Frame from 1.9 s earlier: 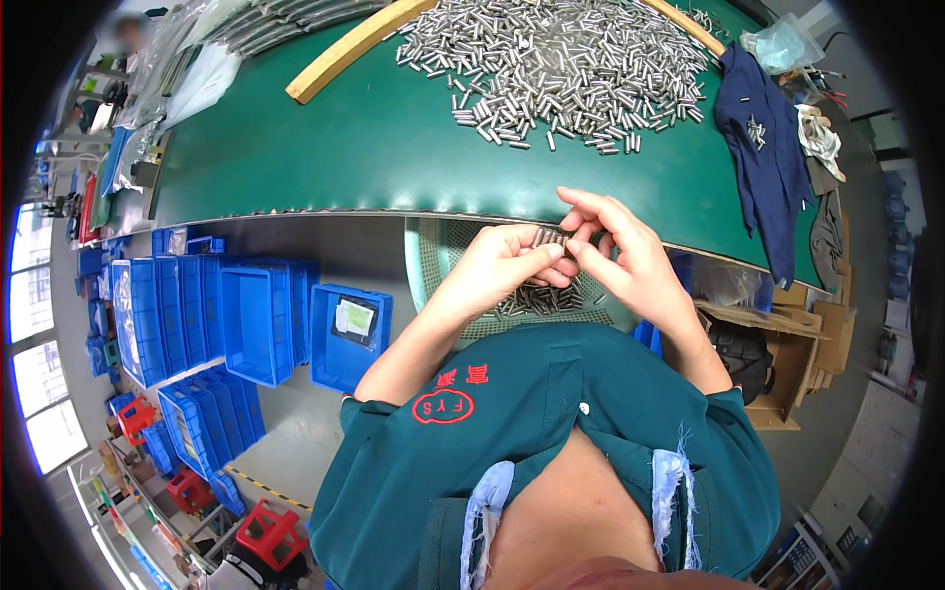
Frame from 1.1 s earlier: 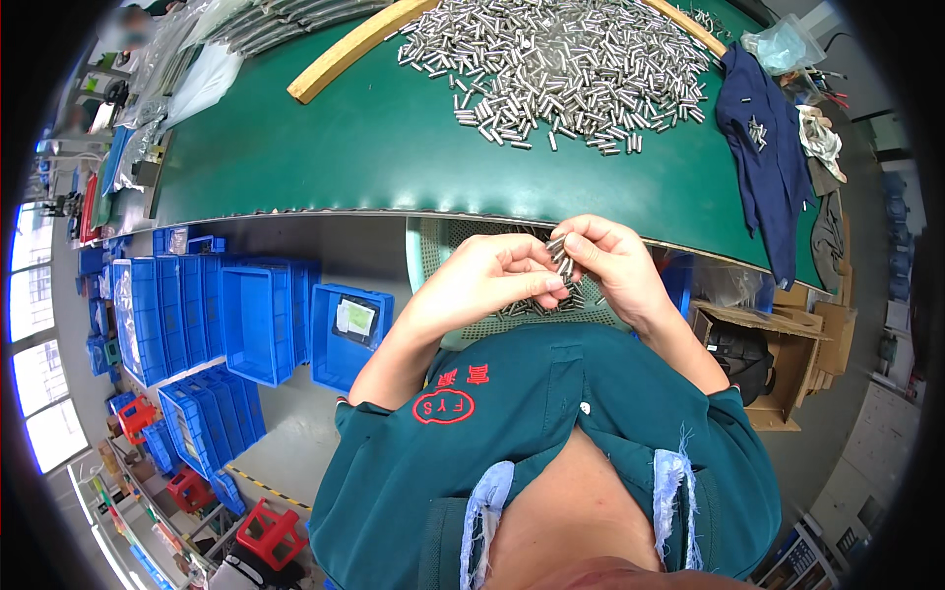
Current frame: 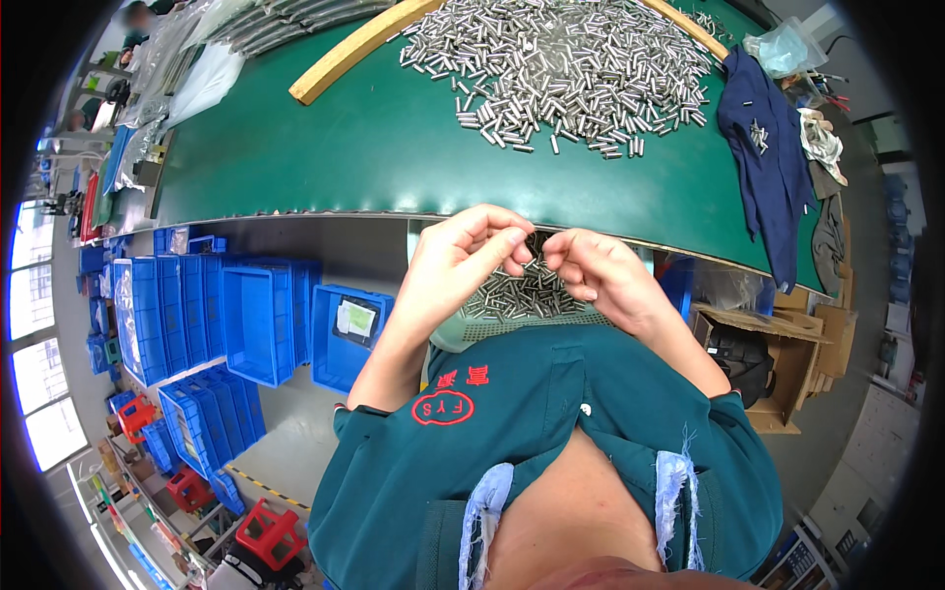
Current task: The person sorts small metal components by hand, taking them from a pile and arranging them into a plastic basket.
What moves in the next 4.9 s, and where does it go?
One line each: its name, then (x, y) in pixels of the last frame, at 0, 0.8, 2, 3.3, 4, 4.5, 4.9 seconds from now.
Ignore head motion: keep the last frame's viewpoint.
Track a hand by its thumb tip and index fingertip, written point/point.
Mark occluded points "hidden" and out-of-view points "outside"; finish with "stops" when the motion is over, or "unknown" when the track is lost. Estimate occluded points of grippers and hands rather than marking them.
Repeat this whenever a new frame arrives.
left hand: (516, 234)/(526, 227) (549, 209)/(546, 186) (517, 200)/(519, 173) (548, 137)/(533, 128) (551, 125)/(531, 114) (519, 180)/(516, 167) (516, 190)/(514, 178)
right hand: (574, 232)/(546, 235) (609, 183)/(559, 175) (578, 188)/(570, 169) (565, 138)/(560, 126) (557, 128)/(555, 117) (535, 179)/(531, 155) (539, 201)/(542, 161)

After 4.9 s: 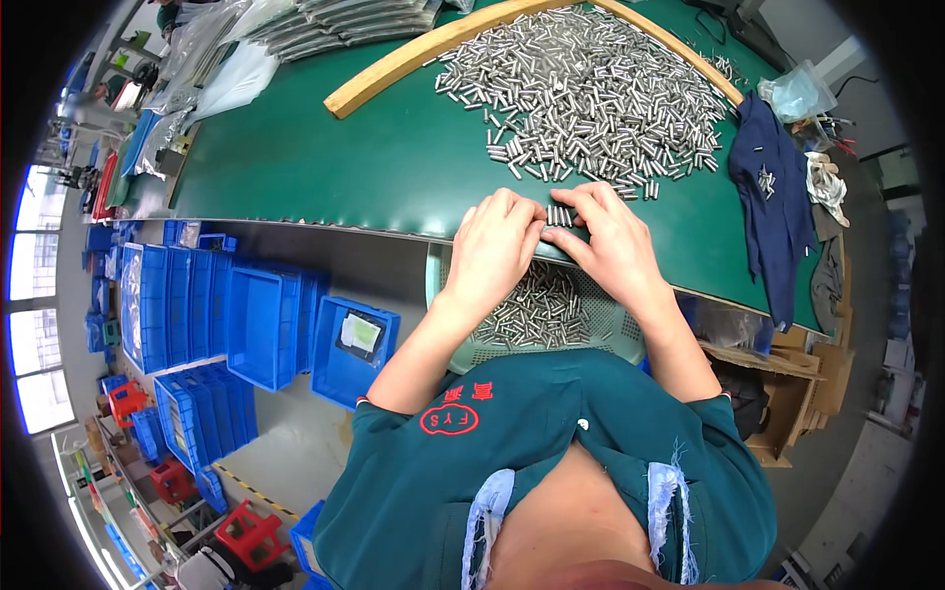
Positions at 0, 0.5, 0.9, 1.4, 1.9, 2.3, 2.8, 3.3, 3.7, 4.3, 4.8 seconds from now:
bunch of small metal pins: (558, 215) (565, 215) (554, 218) (569, 222) (580, 230) (578, 230) (580, 268) (564, 283) (559, 287) (560, 285) hidden
left hand: (533, 222)/(532, 210) (536, 227)/(534, 213) (537, 215)/(524, 208) (553, 224)/(550, 202) (551, 241)/(550, 225) (544, 252)/(550, 236) (570, 261)/(588, 277) (568, 290)/(579, 294) (562, 293)/(569, 302) (533, 310)/(544, 306) (492, 201)/(492, 188)
right hand: (555, 234)/(560, 196) (574, 243)/(585, 214) (578, 247)/(589, 214) (571, 244)/(585, 213) (596, 248)/(612, 220) (577, 245)/(584, 219) (576, 279)/(578, 258) (592, 286)/(582, 267) (581, 282)/(568, 263) (566, 271)/(544, 275) (568, 273)/(557, 256)

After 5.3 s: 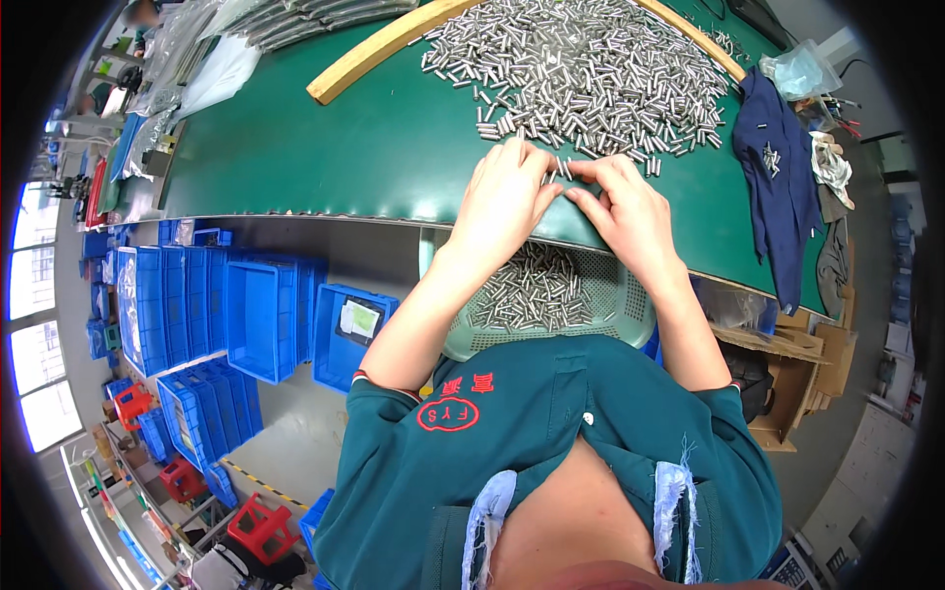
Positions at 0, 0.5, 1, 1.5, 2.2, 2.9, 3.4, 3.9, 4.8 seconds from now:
bunch of small metal pins: (560, 170) (557, 184) (556, 193) (559, 201) (564, 204) (573, 206) (563, 209) (560, 207) (573, 242)
left hand: (551, 185)/(546, 164) (534, 200)/(541, 183) (534, 210)/(547, 186) (544, 203)/(536, 189) (523, 204)/(522, 194) (536, 219)/(543, 206) (539, 260)/(549, 256) (529, 207)/(521, 198) (559, 240)/(583, 257)
right hand: (573, 193)/(576, 166) (578, 202)/(576, 190) (573, 209)/(579, 201) (567, 220)/(577, 208) (586, 222)/(600, 209) (584, 233)/(597, 206) (554, 224)/(561, 192) (559, 225)/(564, 190) (570, 254)/(570, 233)

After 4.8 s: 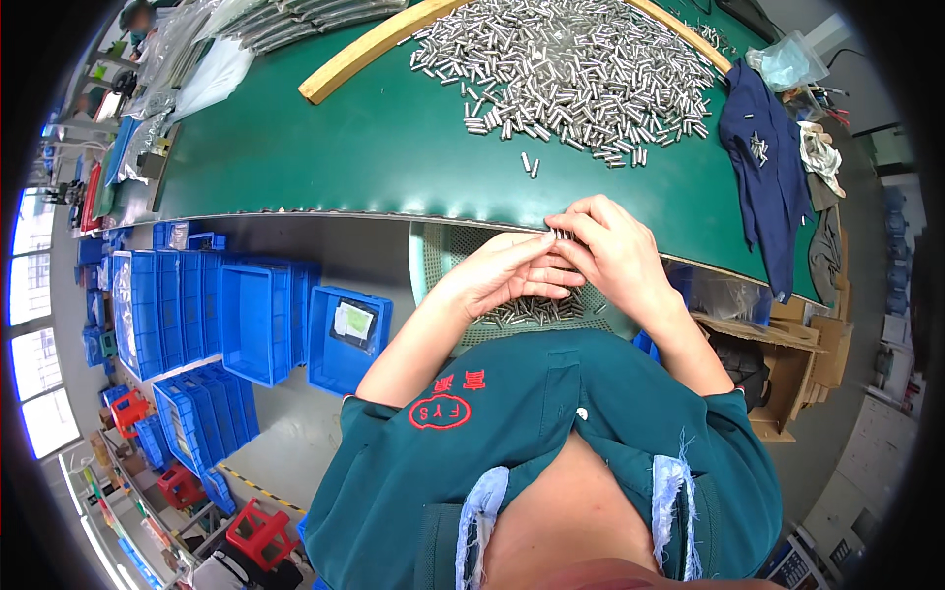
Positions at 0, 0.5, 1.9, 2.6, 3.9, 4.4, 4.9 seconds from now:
bunch of small metal pins: hidden hidden hidden (533, 166) (559, 190) stops
left hand: (548, 231)/(573, 248) (559, 244)/(568, 253) (505, 239)/(518, 232) (526, 171)/(516, 158) (525, 202)/(527, 184) (526, 182)/(522, 173) (492, 170)/(484, 158)
right hand: (559, 245)/(559, 224) (567, 260)/(559, 229) (574, 229)/(550, 234) (544, 181)/(550, 163) (559, 207)/(564, 181) (556, 208)/(565, 178) (553, 208)/(562, 173)

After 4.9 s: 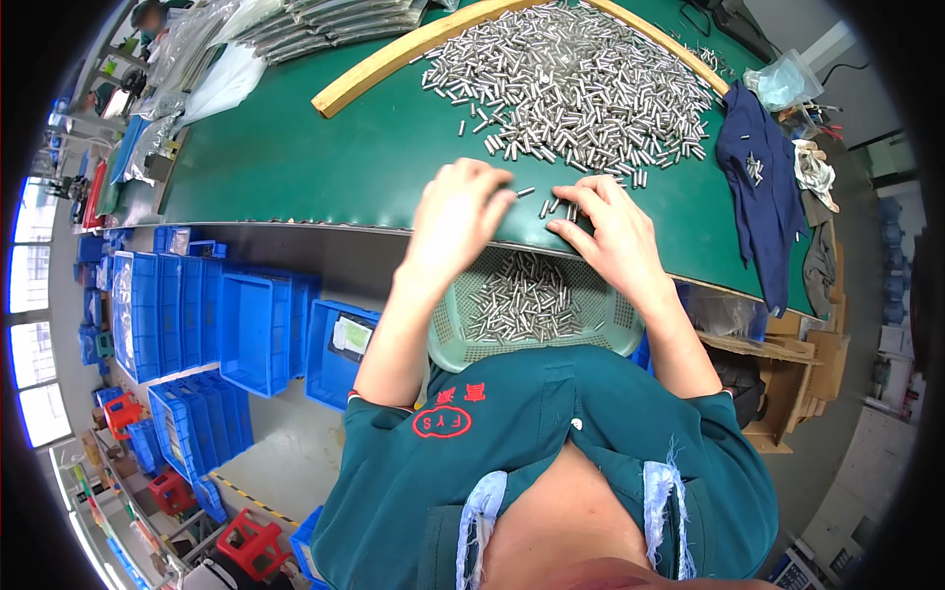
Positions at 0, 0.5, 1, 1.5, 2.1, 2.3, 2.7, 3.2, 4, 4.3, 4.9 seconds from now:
bunch of small metal pins: (561, 209) (572, 216) (574, 256) (564, 262) (558, 266) (557, 268) (544, 273) (556, 288) hidden hidden hidden
bunch of small metal pins: hidden hidden hidden hidden hidden hidden hidden hidden (552, 184) (557, 200) (559, 205)
left hand: (498, 190)/(491, 179) (534, 235)/(534, 222) (556, 248)/(580, 266) (572, 266)/(581, 277) (568, 270)/(577, 283) (568, 272)/(575, 281) (560, 283)/(566, 284) (513, 232)/(528, 223) (548, 195)/(537, 176) (545, 213)/(542, 187) (537, 218)/(537, 196)
right hand: (556, 229)/(565, 195) (565, 233)/(571, 198) (565, 263)/(568, 241) (582, 273)/(571, 233) (587, 253)/(571, 214) (590, 249)/(574, 211) (559, 271)/(554, 261) (560, 270)/(546, 272) (576, 206)/(579, 195) (564, 219)/(571, 195) (560, 225)/(569, 203)

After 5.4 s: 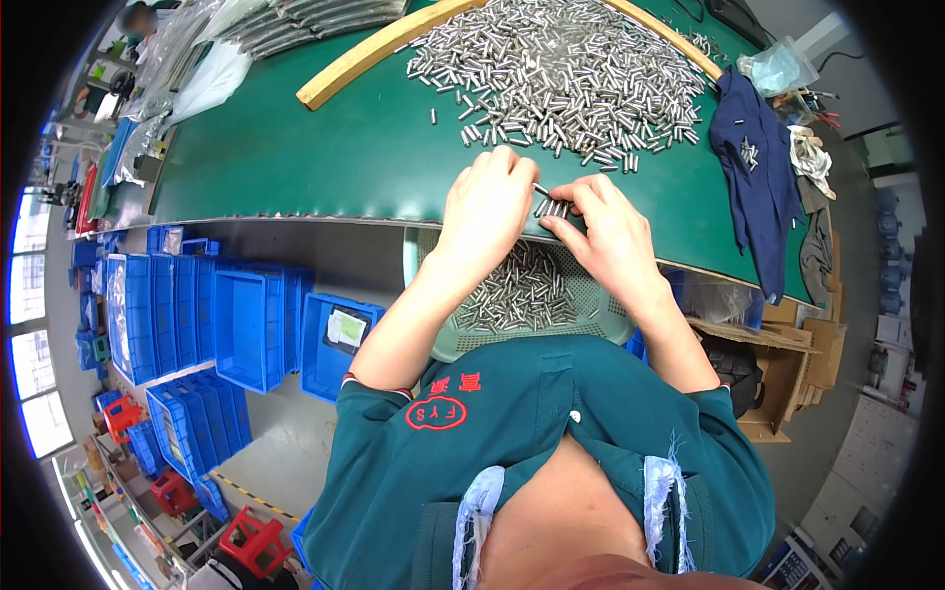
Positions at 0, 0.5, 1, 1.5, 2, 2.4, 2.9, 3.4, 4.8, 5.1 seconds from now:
bunch of small metal pins: (552, 208) (560, 211) (561, 211) (567, 249) (557, 247) (551, 243) (539, 248) (547, 276) hidden hidden
left hand: (528, 187)/(528, 178) (527, 220)/(530, 208) (534, 237)/(541, 222) (557, 241)/(570, 256) (563, 251)/(569, 256) (558, 248)/(565, 256) (553, 257)/(555, 264) (493, 204)/(505, 197) (541, 217)/(541, 190) (532, 220)/(534, 194)
right hand: (549, 226)/(559, 197) (567, 233)/(579, 188) (553, 222)/(561, 200) (562, 262)/(561, 234) (572, 264)/(564, 211) (585, 239)/(569, 202) (555, 250)/(548, 233) (553, 251)/(540, 257) (566, 219)/(572, 201) (560, 219)/(568, 203)

